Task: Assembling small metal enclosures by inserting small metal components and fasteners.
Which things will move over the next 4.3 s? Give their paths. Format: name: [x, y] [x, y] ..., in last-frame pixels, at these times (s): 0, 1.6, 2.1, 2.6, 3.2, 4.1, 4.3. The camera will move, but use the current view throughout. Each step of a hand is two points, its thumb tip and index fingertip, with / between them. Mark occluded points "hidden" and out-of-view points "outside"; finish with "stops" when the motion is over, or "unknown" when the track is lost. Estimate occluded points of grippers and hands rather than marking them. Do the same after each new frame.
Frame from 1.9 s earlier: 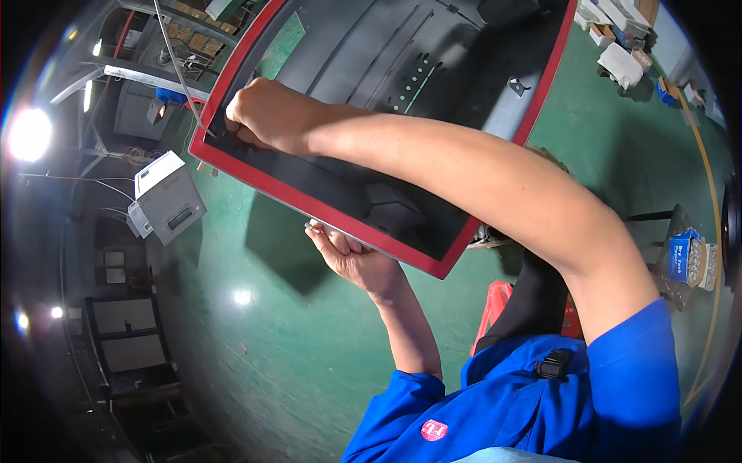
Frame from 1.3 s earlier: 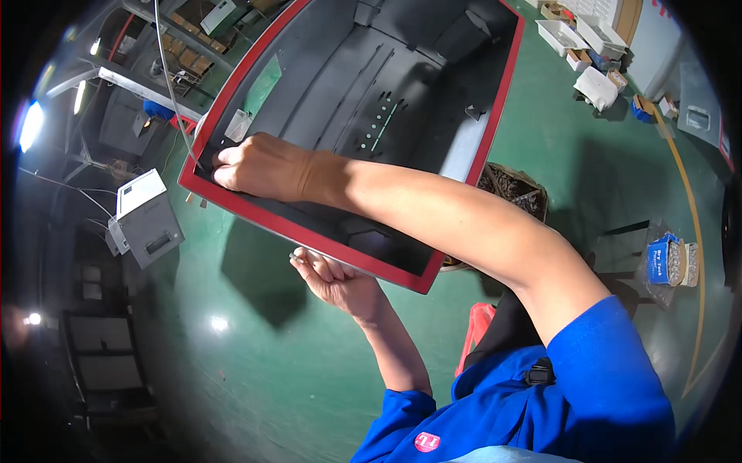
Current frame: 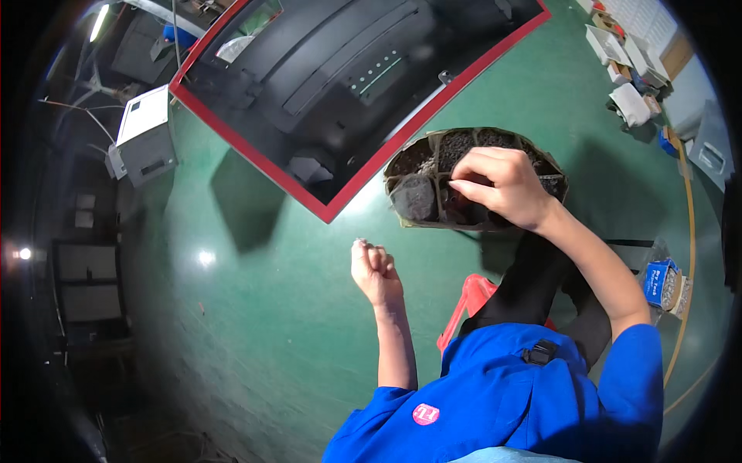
bunch of small white plugs: [363, 243] [498, 165] [505, 109] [594, 81] hidden hidden hidden
left hand: [358, 242]/[369, 245] [484, 155]/[495, 161] [496, 99]/[506, 107] [586, 70]/[596, 79] [540, 18]/[548, 25] outside outside
right hand: [454, 189]/[460, 181] [618, 207]/[616, 212] [638, 151]/[643, 149] [667, 130]/[667, 135] [627, 85]/[629, 90] [625, 56]/[626, 63] [634, 64]/[635, 70]

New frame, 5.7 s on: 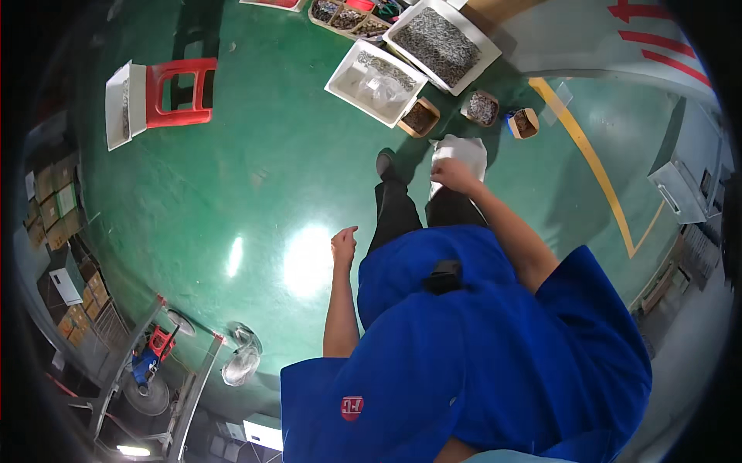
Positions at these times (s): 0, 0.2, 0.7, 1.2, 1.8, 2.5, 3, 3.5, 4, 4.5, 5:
white plastic tub of small gray parts: [441, 44] [441, 44] [441, 44] [441, 44] [435, 47] [400, 36] [387, 37] [415, 38] [394, 34] stops
left hand: [352, 230]/[358, 230] [350, 237]/[354, 237] [356, 176]/[361, 179] [354, 145]/[357, 143] [353, 132]/[357, 131] [349, 129]/[347, 129] [349, 122]/[347, 123] [340, 122]/[342, 121] [345, 122]/[348, 121] [342, 133]/[341, 126] [345, 125]/[346, 123]
right hand: [434, 179]/[438, 176] [399, 160]/[402, 156] [483, 157]/[487, 163] [426, 77]/[422, 81] [414, 75]/[413, 75] [364, 46]/[360, 50] [357, 43]/[353, 45] [391, 38]/[398, 36] [403, 53]/[404, 53] [390, 45]/[397, 46] [403, 46]/[404, 47]

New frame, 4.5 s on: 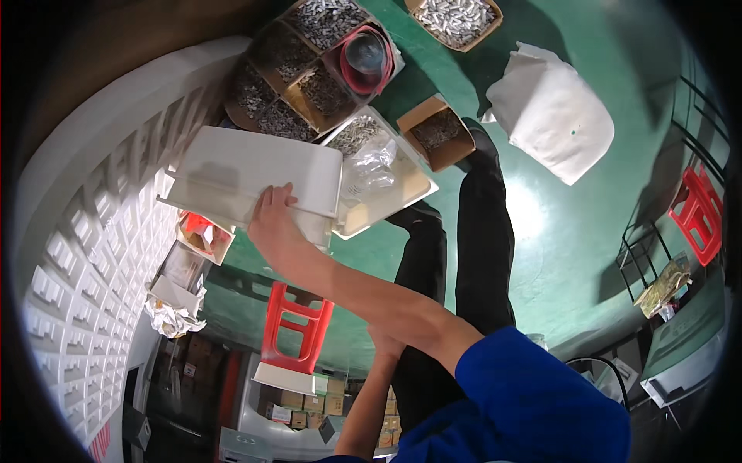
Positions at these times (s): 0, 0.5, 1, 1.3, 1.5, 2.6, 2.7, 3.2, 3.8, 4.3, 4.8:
white plastic tub of small gray parts: [255, 179] [257, 171] [268, 153] [253, 159] stops
left hand: [410, 317]/[400, 310] [401, 309]/[399, 305] [404, 300]/[403, 295] [422, 306]/[423, 303] [444, 325]/[446, 324] [409, 370]/[410, 366] [417, 369]/[418, 366] [326, 385]/[333, 376] [317, 371]/[322, 366] [302, 361]/[301, 356] [295, 359]/[295, 354]
right hand: [280, 225]/[282, 206] [284, 188]/[287, 180] [277, 107]/[269, 90] [380, 235]/[357, 216] [563, 221]/[566, 218] [549, 381]/[543, 360] [604, 346]/[599, 338] [595, 357]/[596, 365] [204, 258]/[206, 245] [215, 169]/[206, 158] [210, 178]/[210, 171]

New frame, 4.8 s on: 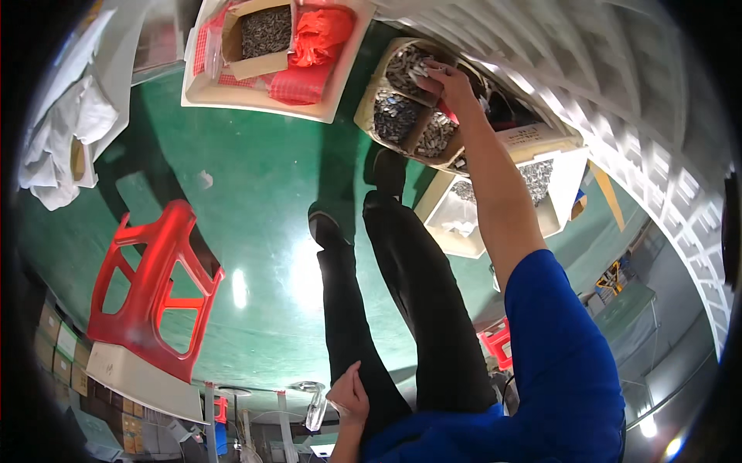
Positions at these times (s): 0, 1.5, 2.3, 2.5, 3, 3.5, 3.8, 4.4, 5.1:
bunch of small white plugs: hidden hidden hidden hidden [420, 444] [422, 441] [434, 432] [440, 436] [423, 435]
left hand: [354, 372]/[357, 364] [336, 360]/[334, 352] [448, 437]/[446, 436] [446, 440]/[445, 439] [420, 446]/[421, 444] [423, 442]/[420, 442] [434, 432]/[431, 432] [440, 437]/[438, 436] [423, 435]/[423, 434]
right hand: [429, 70]/[427, 63] [389, 315]/[380, 313] [452, 435]/[449, 430] [448, 438]/[446, 434] [413, 445]/[412, 440] [420, 444]/[421, 442] [432, 437]/[434, 435] [429, 437]/[429, 435] [409, 436]/[409, 436]

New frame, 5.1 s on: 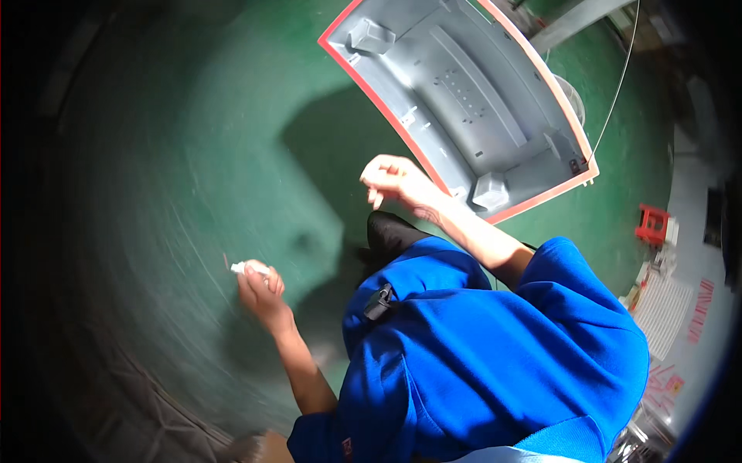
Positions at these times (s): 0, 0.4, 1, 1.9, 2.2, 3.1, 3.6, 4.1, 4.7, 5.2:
bunch of small white plugs: [247, 267] [256, 97] outside outside [378, 11] [374, 37] [341, 67] [319, 87] [319, 95] [312, 109]
left hand: [248, 266]/[263, 272] [260, 93]/[265, 106] outside/[325, 2] [367, 5]/[366, 11] [378, 20]/[377, 25] [376, 45]/[377, 55] [345, 73]/[345, 85] [324, 88]/[325, 102] [321, 99]/[325, 111] [313, 109]/[320, 121]
right hand: [368, 177]/[368, 179] [432, 29]/[429, 28] [439, 28]/[439, 25] [439, 29]/[433, 29] [447, 44]/[440, 40] [426, 56]/[422, 52] [405, 62]/[401, 59] [392, 71]/[388, 70] [380, 87]/[376, 87] [326, 128]/[329, 120]

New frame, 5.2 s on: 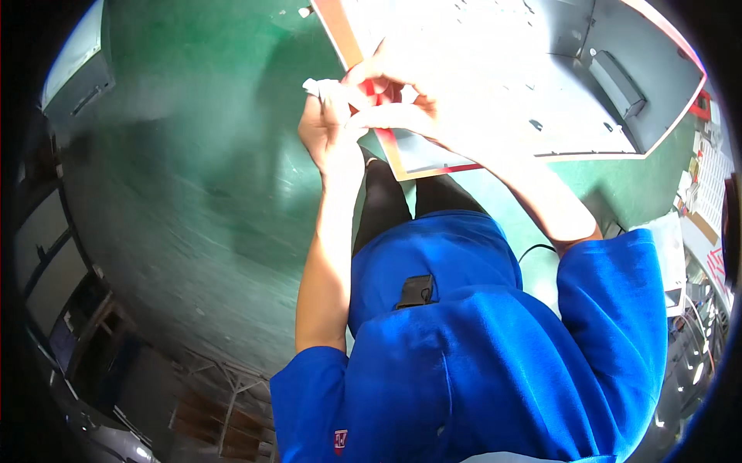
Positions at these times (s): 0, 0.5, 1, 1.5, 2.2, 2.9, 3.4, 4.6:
bunch of small white plugs: [319, 88] [290, 68] [295, 44] [307, 80] [308, 90] [315, 35] [337, 29] [343, 30]
left hand: [321, 89]/[347, 97] [308, 62]/[340, 74] [310, 44]/[341, 58] [321, 78]/[351, 93] [318, 88]/[346, 101] [326, 35]/[347, 59] [346, 29]/[361, 54] [351, 29]/[367, 53]
right hand: [372, 104]/[364, 85] [417, 19]/[403, 33] [424, 26]/[409, 37] [417, 39]/[401, 50] [403, 20]/[386, 27] outside outside outside

